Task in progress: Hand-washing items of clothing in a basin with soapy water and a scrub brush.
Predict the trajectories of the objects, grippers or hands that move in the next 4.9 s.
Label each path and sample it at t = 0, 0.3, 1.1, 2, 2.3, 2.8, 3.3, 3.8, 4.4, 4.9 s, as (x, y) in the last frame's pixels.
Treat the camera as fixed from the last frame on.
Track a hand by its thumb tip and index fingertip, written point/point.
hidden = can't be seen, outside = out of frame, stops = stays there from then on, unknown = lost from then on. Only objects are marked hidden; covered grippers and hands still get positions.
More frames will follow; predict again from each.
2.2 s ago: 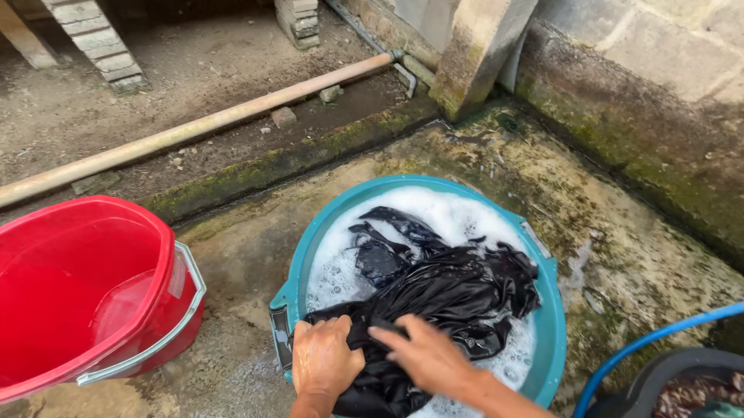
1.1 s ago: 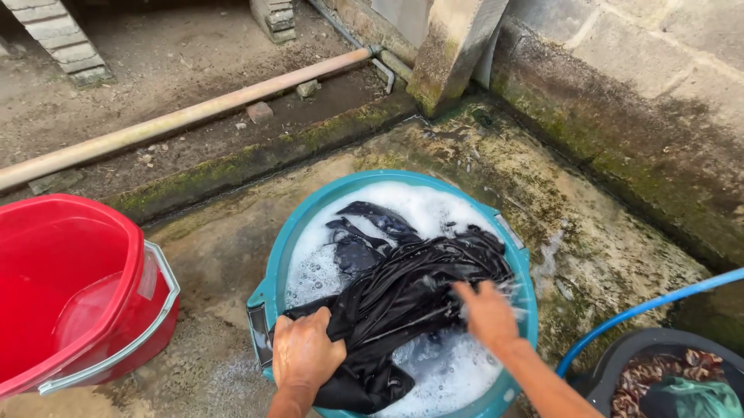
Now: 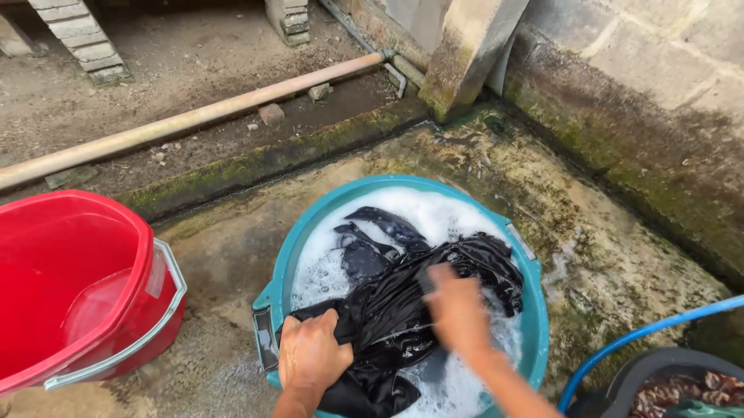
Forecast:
black garment: (395, 311) (403, 304) (426, 299) (427, 282) (404, 308) (396, 313) (395, 310) (402, 294) (406, 313) (455, 376)
white and gray scrub brush: (430, 282) (470, 278) (361, 313) (435, 266) (455, 253) (453, 269) (429, 286) (444, 310) (459, 335) (514, 314)
left hand: (343, 337)/(333, 327) (341, 342)/(334, 328) (345, 355)/(332, 345) (347, 348)/(333, 342) (348, 347)/(332, 347) (348, 346)/(335, 344) (344, 353)/(332, 344) (346, 351)/(333, 339) (346, 341)/(333, 325) (511, 376)/(514, 339)
right hand: (426, 286)/(422, 286) (473, 290)/(471, 265) (376, 324)/(357, 304) (385, 321)/(369, 302) (442, 262)/(450, 254) (452, 279)/(456, 258) (433, 299)/(430, 278) (407, 332)/(399, 300) (465, 325)/(456, 320) (521, 297)/(492, 286)

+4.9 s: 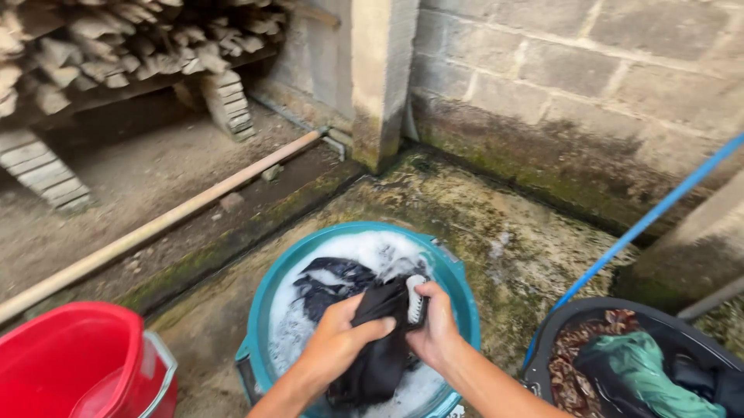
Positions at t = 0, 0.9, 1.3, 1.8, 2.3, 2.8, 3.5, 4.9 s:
black garment: (374, 348) (388, 335) (403, 320) (367, 347) (357, 350) (363, 333) (353, 349) (350, 339)
white and gray scrub brush: (416, 300) (419, 285) (482, 252) (420, 294) (399, 318) (391, 306) (377, 286) (378, 288)
left hand: (389, 326)/(396, 307) (387, 265)/(397, 270) (374, 249)/(387, 256) (326, 366)/(310, 353) (338, 373)/(313, 344) (319, 369)/(310, 364) (317, 377)/(303, 376) (318, 366)/(308, 371)
right hand: (417, 286)/(399, 285) (418, 276)/(409, 261) (489, 239)/(470, 239) (424, 301)/(431, 286) (410, 341)/(395, 306) (339, 351)/(326, 332) (375, 293)/(383, 286) (379, 301)/(379, 283)

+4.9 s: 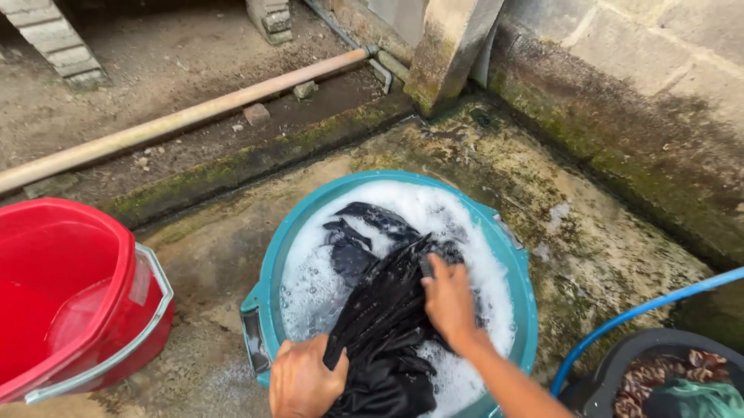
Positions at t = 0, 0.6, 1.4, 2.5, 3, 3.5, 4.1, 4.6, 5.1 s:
black garment: (386, 325) (396, 307) (384, 328) (383, 338) (383, 333) (388, 326) (384, 326) (384, 312) (395, 325)
white and gray scrub brush: (428, 267) (366, 346) (408, 306) hidden hidden (423, 253) (399, 285) (387, 327) (465, 306)
left hand: (343, 349)/(330, 351) (343, 353)/(325, 346) (345, 352)/(330, 349) (343, 347)/(326, 347) (344, 346)/(328, 344) (343, 347)/(329, 346) (345, 348)/(330, 346) (350, 345)/(335, 342) (377, 365)/(344, 331)
right hand: (426, 284)/(429, 262) (380, 362)/(360, 330) (415, 323)/(407, 287) (384, 292)/(368, 275) (399, 277)/(386, 264) (406, 260)/(414, 268) (409, 303)/(403, 278) (406, 335)/(407, 304) (469, 307)/(474, 282)

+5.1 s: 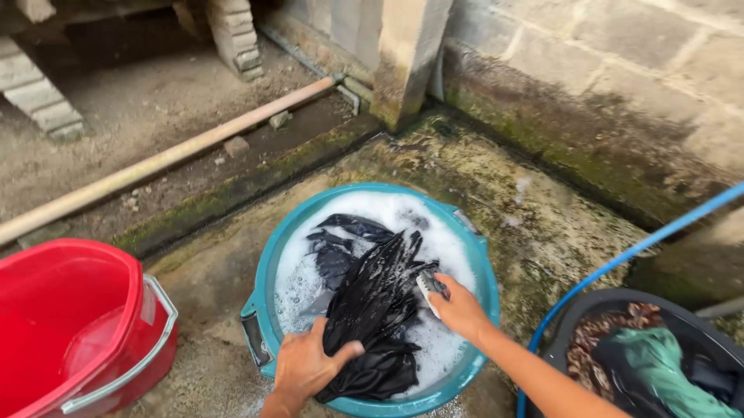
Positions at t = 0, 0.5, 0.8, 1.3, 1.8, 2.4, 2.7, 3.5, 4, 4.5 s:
black garment: (372, 313) (410, 320) (441, 316) (403, 266) (378, 302) (364, 314) (367, 311) (366, 310) (371, 310) (369, 317)
white and gray scrub brush: (431, 291) (454, 291) (471, 259) (483, 227) (446, 269) (406, 285) (403, 270) (431, 281) (419, 266) (385, 262)
left hand: (359, 347)/(329, 324) (426, 286)/(420, 259) (463, 391)/(481, 344) (368, 280)/(367, 256) (346, 386)/(355, 353) (356, 391)/(352, 341) (343, 375)/(352, 338) (341, 364)/(344, 338) (337, 368)/(343, 341) (343, 371)/(347, 345)
right hand: (434, 291)/(437, 271) (445, 272)/(440, 282) (464, 255)/(441, 265) (491, 205)/(482, 202) (448, 264)/(449, 268) (416, 299)/(402, 274) (403, 287)/(404, 262) (425, 289)/(426, 289) (412, 282)/(412, 262) (390, 271)/(383, 258)

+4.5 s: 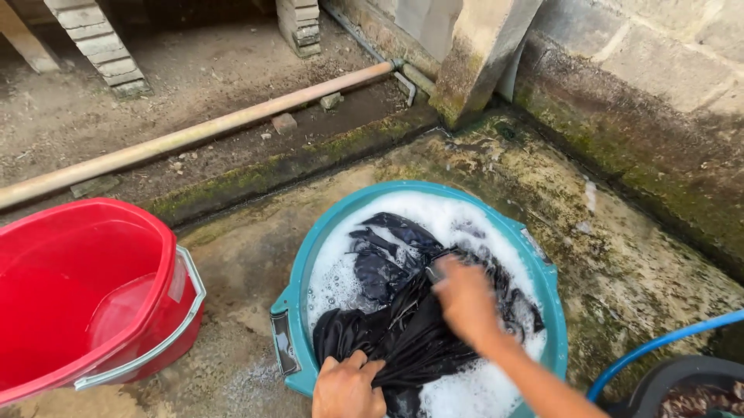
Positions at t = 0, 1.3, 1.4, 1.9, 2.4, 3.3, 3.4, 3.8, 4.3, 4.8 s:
black garment: (409, 331) (413, 325) (408, 333) (401, 327) (402, 315) (413, 308) (415, 308) (413, 306) (420, 320) (468, 364)
white and gray scrub brush: (437, 273) (461, 249) (428, 271) (414, 289) hidden hidden hidden (408, 342) (495, 328) (509, 296)
left hand: (373, 387)/(381, 358) (371, 385)/(378, 359) (372, 386)/(377, 359) (369, 385)/(376, 356) (372, 381)/(377, 351) (380, 372)/(378, 348) (379, 372)/(374, 353) (376, 368)/(370, 348) (383, 347)/(374, 330) (503, 310)/(500, 297)
right hand: (443, 284)/(434, 267) (449, 262)/(453, 249) (442, 284)/(428, 259) (418, 306)/(412, 284) (416, 331)/(404, 309) (439, 327)/(441, 327) (434, 337)/(432, 337) (415, 348)/(411, 333) (494, 313)/(492, 303) (536, 261)/(498, 269)

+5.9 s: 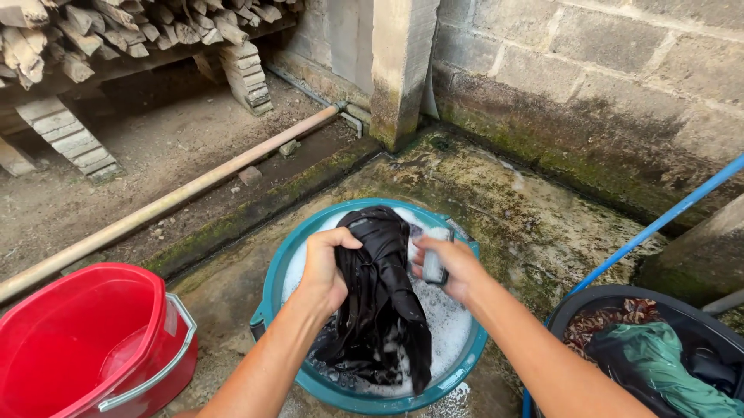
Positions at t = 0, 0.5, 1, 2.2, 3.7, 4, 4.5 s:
black garment: (378, 296) (375, 285) (369, 298) (363, 277) (367, 297) (362, 274) (364, 289)
white and gray scrub brush: (435, 255) (436, 240) (419, 236) (441, 238) (437, 236) (474, 230) (469, 224)
left hand: (353, 242)/(367, 237) (358, 218)/(385, 219) (384, 238)/(365, 227) (327, 222)/(330, 203) (399, 282)/(392, 269) (327, 209)/(320, 224) (362, 231)/(341, 221)
right hand: (416, 242)/(417, 239) (432, 226)/(410, 228) (402, 230)/(404, 205) (411, 232)/(415, 218) (416, 218)/(415, 206) (454, 209)/(460, 207) (453, 195)/(457, 195)

